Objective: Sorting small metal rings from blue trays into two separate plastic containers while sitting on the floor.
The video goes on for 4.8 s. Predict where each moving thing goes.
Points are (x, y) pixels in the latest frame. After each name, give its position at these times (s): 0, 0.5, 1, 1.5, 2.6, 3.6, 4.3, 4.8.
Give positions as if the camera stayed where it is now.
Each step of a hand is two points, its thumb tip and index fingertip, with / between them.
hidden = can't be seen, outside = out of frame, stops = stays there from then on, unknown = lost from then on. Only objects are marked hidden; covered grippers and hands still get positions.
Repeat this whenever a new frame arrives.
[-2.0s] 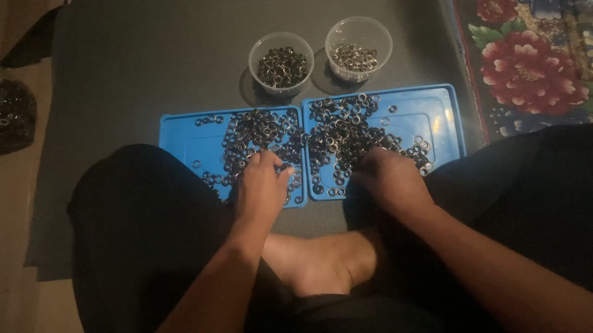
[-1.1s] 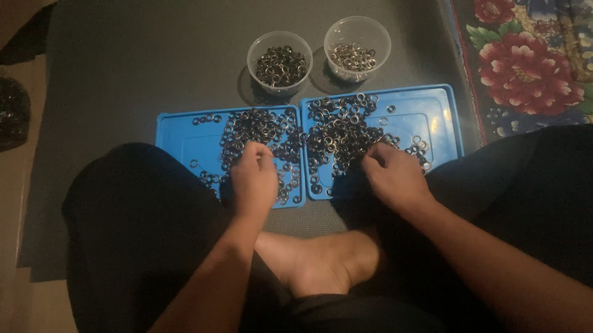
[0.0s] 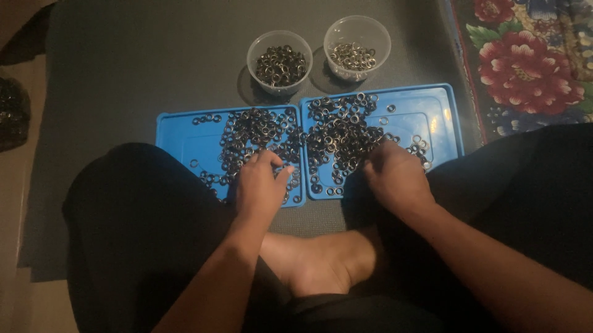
left hand: (289, 170)/(278, 166) (273, 159)/(278, 173) (282, 161)/(275, 166) (274, 147)/(274, 164) (286, 165)/(275, 169) (305, 175)/(290, 172) (280, 150)/(283, 156) (303, 146)/(298, 135)
right hand: (370, 166)/(375, 159) (376, 161)/(380, 160) (377, 150)/(381, 151) (378, 151)/(377, 155) (370, 171)/(371, 162) (371, 169)/(374, 160) stops

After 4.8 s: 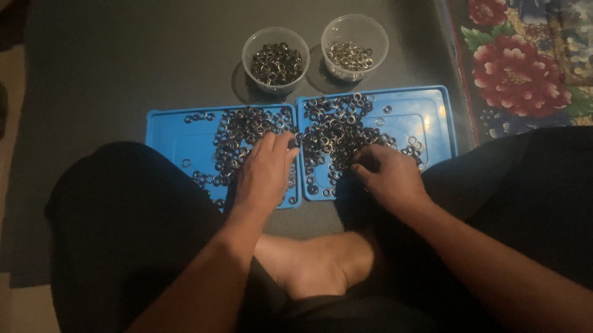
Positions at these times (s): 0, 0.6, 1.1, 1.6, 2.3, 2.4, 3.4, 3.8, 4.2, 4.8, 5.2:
left hand: (295, 148)/(290, 138) (281, 146)/(270, 156) (258, 149)/(263, 147) (279, 148)/(268, 148) (258, 145)/(266, 142) (266, 144)/(273, 145) (255, 146)/(251, 145) (271, 145)/(271, 143) (287, 156)/(281, 152) (289, 155)/(282, 155) (251, 134)/(265, 145)

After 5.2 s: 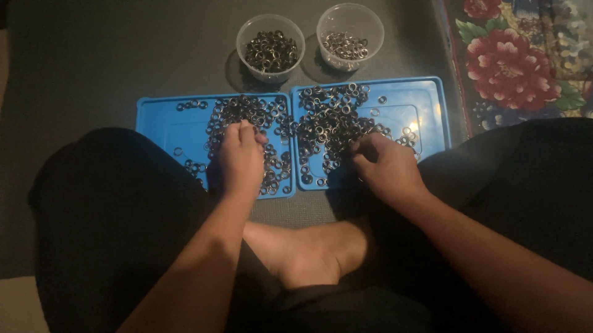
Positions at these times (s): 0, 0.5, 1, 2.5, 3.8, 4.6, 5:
left hand: (244, 124)/(258, 135) (292, 163)/(276, 153) (285, 161)/(276, 158) (275, 138)/(264, 140) (286, 163)/(274, 155) (253, 135)/(264, 142) (289, 153)/(279, 139)
right hand: (356, 159)/(358, 147) (353, 163)/(361, 153) (359, 167)/(358, 156) (371, 140)/(378, 134) (361, 159)/(364, 151) (363, 157)/(364, 145) (360, 159)/(360, 148)

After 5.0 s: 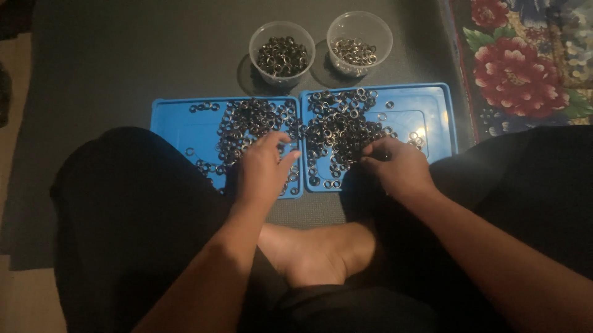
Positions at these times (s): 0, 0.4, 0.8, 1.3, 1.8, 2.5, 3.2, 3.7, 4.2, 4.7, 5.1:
handful of dark metal rings: hidden hidden hidden hidden hidden hidden hidden (274, 156) (267, 152) (250, 151) (263, 152)
left hand: (297, 157)/(288, 142) (289, 147)/(281, 149) (269, 141)/(281, 144) (271, 143)/(279, 148) (282, 137)/(278, 155) (297, 164)/(278, 166) (267, 136)/(265, 147) (272, 126)/(280, 142) (286, 153)/(283, 145) (218, 128)/(251, 131) (281, 152)/(277, 150)
right hand: (367, 164)/(367, 153) (368, 163)/(367, 153) (355, 174)/(358, 162) (368, 165)/(367, 154) (362, 159)/(365, 154) (365, 171)/(363, 163) (372, 163)/(372, 157) (367, 154)/(373, 149) (370, 156)/(374, 149) (368, 158)/(369, 150) (369, 162)/(370, 151)

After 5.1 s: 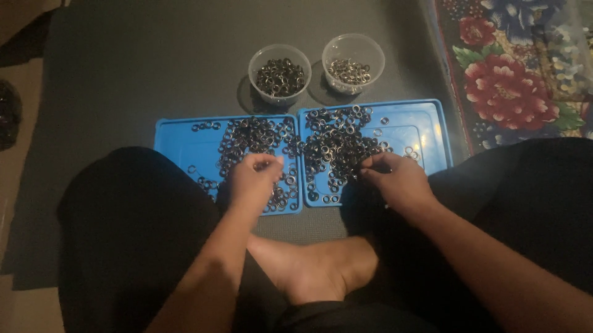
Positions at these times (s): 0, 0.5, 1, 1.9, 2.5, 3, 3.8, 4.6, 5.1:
handful of dark metal rings: (261, 166) (264, 117) (289, 71) hidden hidden hidden hidden hidden hidden
small bunch of dark metal rings: (379, 168) (378, 167) (374, 172) (277, 96) hidden hidden hidden hidden hidden
left hand: (279, 166)/(275, 164) (265, 118)/(269, 118) (279, 91)/(286, 66) (253, 175)/(257, 163) (259, 167)/(261, 158) (288, 191)/(298, 182) (324, 203)/(324, 172) (325, 200)/(328, 165) (330, 200)/(324, 165)
right hand: (366, 176)/(366, 164) (363, 176)/(363, 167) (364, 180)/(362, 171) (274, 104)/(273, 100) (307, 137)/(300, 138) (364, 198)/(348, 181) (353, 189)/(344, 158) (350, 180)/(369, 144) (353, 189)/(354, 162)

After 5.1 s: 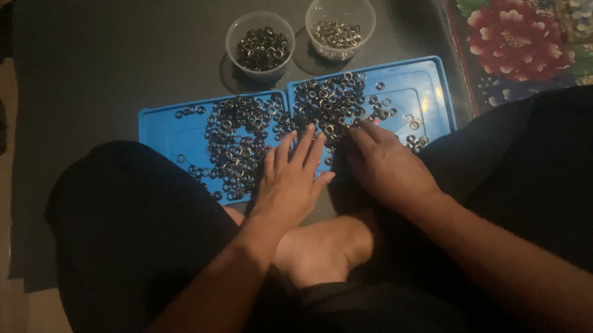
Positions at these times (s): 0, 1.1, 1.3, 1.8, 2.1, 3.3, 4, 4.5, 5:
left hand: (330, 174)/(321, 137) (340, 183)/(336, 155) (347, 189)/(341, 155) (339, 181)/(335, 153) (341, 185)/(341, 155) (331, 162)/(325, 159) (329, 150)/(325, 141) (329, 150)/(323, 143) (329, 148)/(318, 134)
right hand: (353, 159)/(352, 131) (359, 150)/(330, 128) (373, 132)/(354, 106) (380, 148)/(367, 144) (386, 150)/(380, 139) (356, 151)/(355, 139) (347, 153)/(342, 143) (345, 154)/(349, 144) (343, 157)/(348, 146)

